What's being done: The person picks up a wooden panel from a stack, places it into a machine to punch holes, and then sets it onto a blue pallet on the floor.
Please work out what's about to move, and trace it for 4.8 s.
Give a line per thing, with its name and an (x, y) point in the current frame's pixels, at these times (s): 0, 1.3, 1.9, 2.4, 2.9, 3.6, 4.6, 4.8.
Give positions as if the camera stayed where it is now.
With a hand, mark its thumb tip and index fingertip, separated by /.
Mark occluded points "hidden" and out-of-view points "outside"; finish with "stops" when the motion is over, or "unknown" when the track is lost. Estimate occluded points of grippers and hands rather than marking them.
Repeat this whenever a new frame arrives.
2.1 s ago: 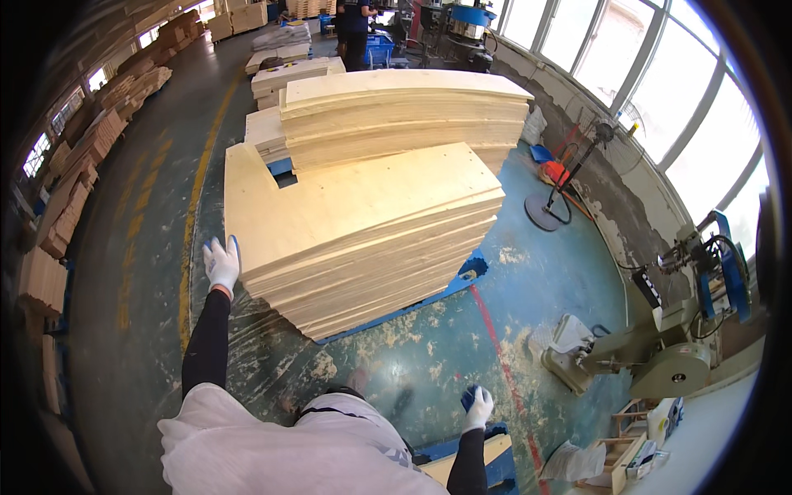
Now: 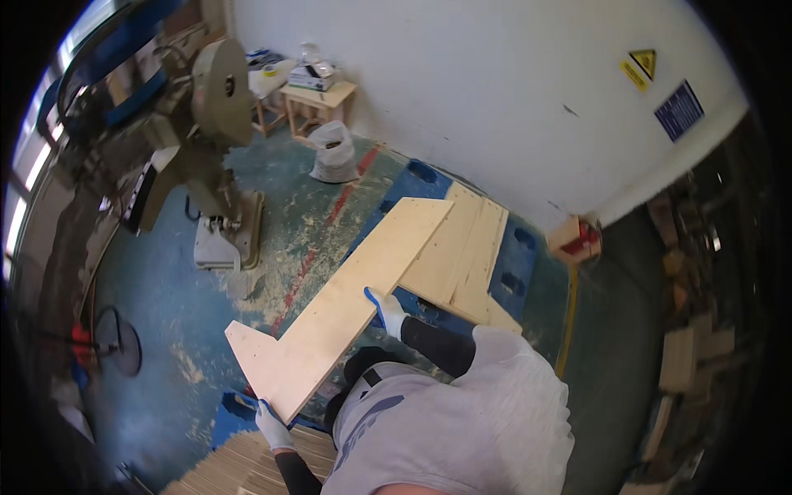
L-shaped plywood panel: (340, 303) (170, 278) (136, 322) (121, 336) (120, 339) (124, 372) (128, 359) (127, 357)
left hand: (261, 400)/(273, 397) (125, 307)/(135, 308) (94, 300)/(98, 292) (83, 290)/(87, 277) (82, 295)/(86, 282) (86, 315)/(88, 297) (92, 297)/(94, 275) (91, 296)/(93, 274)
right hand: (370, 291)/(367, 292) (221, 256)/(224, 254) (197, 329)/(204, 311) (179, 386)/(189, 370) (180, 398)/(189, 384) (186, 429)/(194, 407) (185, 417)/(192, 400) (183, 417)/(191, 400)

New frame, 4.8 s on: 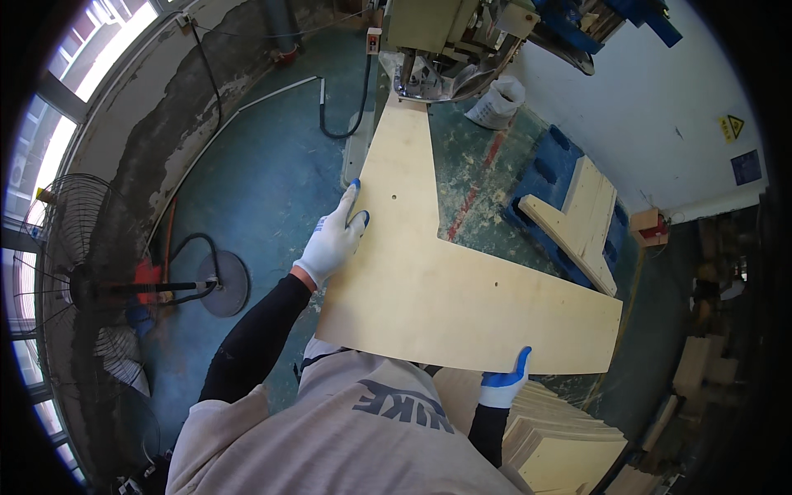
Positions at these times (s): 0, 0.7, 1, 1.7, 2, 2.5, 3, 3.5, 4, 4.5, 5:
L-shaped plywood panel: (455, 302) (463, 301) (461, 280) (460, 178) (461, 194) (461, 193) (462, 186) (373, 163) (372, 128) (370, 135) (375, 135)
left hand: (364, 219)/(352, 186) (365, 219)/(353, 185) (362, 190)/(354, 161) (368, 106)/(369, 104) (355, 131)/(355, 120) (352, 172)/(341, 155) (351, 173)/(340, 152) (257, 159)/(254, 146) (262, 114)/(262, 102) (268, 118)/(266, 107) (268, 115)/(269, 108)
right hand: (529, 350)/(521, 333) (538, 344)/(531, 325) (535, 327)/(527, 309) (544, 235)/(534, 223) unknown

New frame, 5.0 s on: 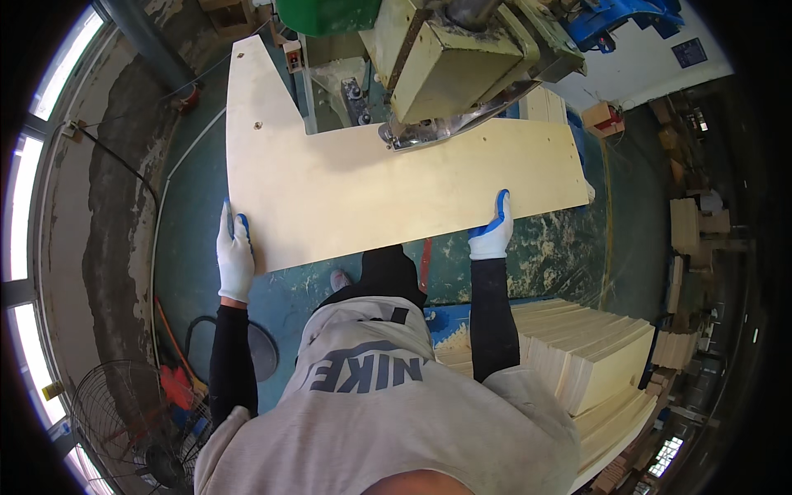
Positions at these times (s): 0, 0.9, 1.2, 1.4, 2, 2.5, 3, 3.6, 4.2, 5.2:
L-shaped plywood panel: (369, 189) (287, 248) (268, 242) (275, 242) (272, 235) (268, 231) (228, 290) (219, 289) (208, 273) (197, 300)
left hand: (239, 218)/(229, 204) (181, 300)/(173, 285) (174, 295)/(164, 283) (182, 292)/(170, 280) (175, 273)/(167, 263) (170, 270)/(161, 261) (146, 341)/(142, 334) (144, 340)/(142, 333) (136, 315)/(132, 310) (137, 351)/(134, 349)
right hand: (509, 196)/(497, 183) (466, 213)/(449, 203) (448, 196)/(435, 187) (453, 198)/(441, 187) (444, 202)/(432, 191) (470, 198)/(456, 185) (458, 213)/(444, 200) (436, 203)/(425, 192) (432, 207)/(421, 196) (408, 194)/(405, 189)

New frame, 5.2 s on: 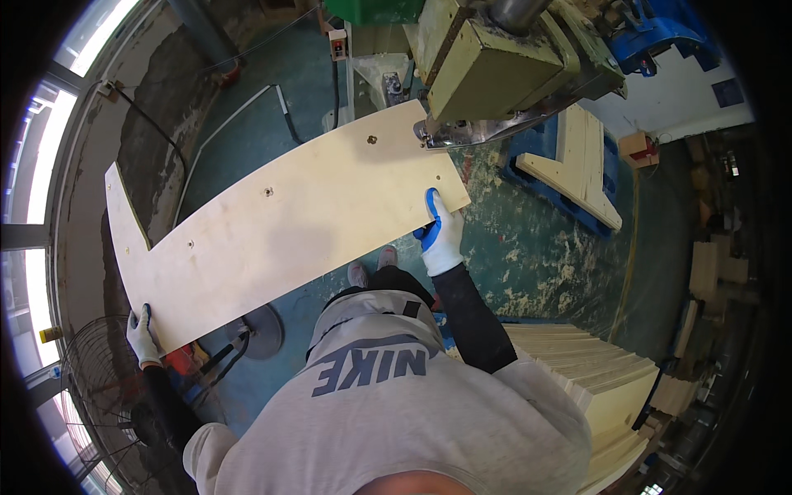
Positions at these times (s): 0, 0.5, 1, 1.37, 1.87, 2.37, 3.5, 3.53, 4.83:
L-shaped plywood panel: (210, 266) (200, 249) (201, 248) (201, 248) (193, 238) (185, 259) (499, 205) (509, 198) (586, 167)
left hand: (143, 308)/(140, 305) (131, 286)/(127, 285) (137, 293)/(134, 293) (139, 293)/(137, 293) (125, 282)/(124, 284) (108, 309)/(111, 308) (423, 249)/(428, 252) (440, 243)/(444, 246) (584, 156)/(580, 159)
right hand: (437, 191)/(434, 187) (422, 210)/(416, 217) (418, 190)/(412, 190) (411, 178)/(406, 186) (408, 177)/(403, 182) (413, 189)/(407, 193) (547, 198)/(551, 190) (550, 198)/(555, 189) (608, 190)/(602, 186)

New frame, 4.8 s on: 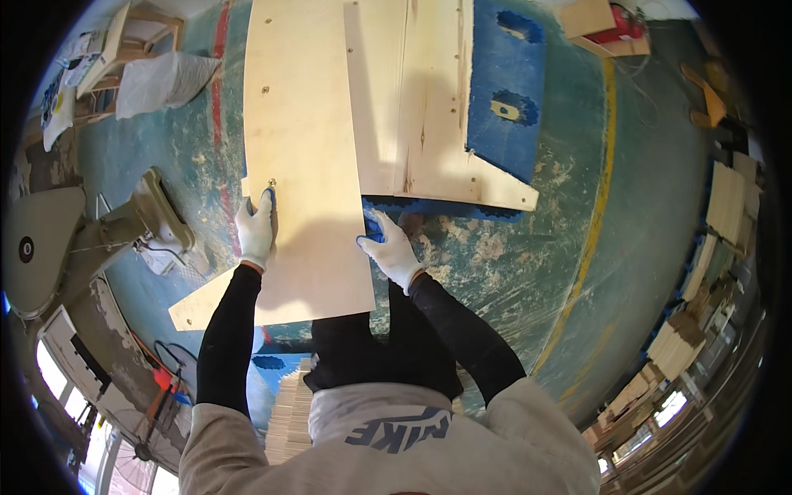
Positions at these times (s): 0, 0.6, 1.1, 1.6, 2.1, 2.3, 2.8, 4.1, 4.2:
L-shaped plywood panel: (309, 186) (359, 126) (365, 129) (363, 136) stops
L-shaped plywood panel with dark knots: (436, 105) (436, 105) (433, 135) (432, 141) (431, 139) (432, 139) (432, 140) (439, 111) (439, 111)
left hand: (267, 191)/(269, 193) (329, 112)/(323, 115) (332, 108)/(323, 107) (400, 205)/(400, 207) (394, 197)/(394, 198) (395, 194)/(395, 198) (402, 196)/(401, 199) (389, 198)/(387, 198) (355, 166)/(341, 158)
right hand: (361, 239)/(368, 212) (407, 142)/(412, 135) (455, 141)/(476, 131) (460, 145)/(471, 140) (470, 139)/(474, 138) (465, 140)/(474, 139) (464, 144)/(472, 142) (467, 156)/(476, 153) (434, 191)/(438, 190)

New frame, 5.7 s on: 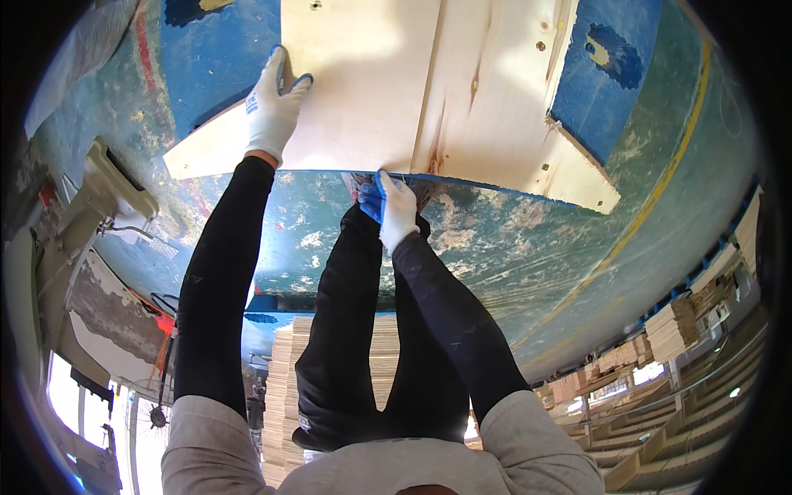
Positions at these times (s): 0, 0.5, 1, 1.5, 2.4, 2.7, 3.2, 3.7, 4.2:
L-shaped plywood panel: (356, 56) (333, 32) (333, 32) (333, 32) (372, 7) (345, 15) (356, 22) (376, 29) (376, 29)
left hand: (308, 77)/(280, 51) (321, 292)/(311, 264) (325, 388)/(323, 377) (350, 372)/(343, 351) outside outside outside (314, 23)/(267, 7) (317, 404)/(313, 383)
right hand: (382, 172)/(374, 179) (445, 250)/(440, 245) (388, 366)/(394, 349) (478, 283)/(479, 266) (411, 1)/outside (391, 3)/outside (537, 24)/(556, 32) (551, 52)/(578, 54) (423, 256)/(418, 220)

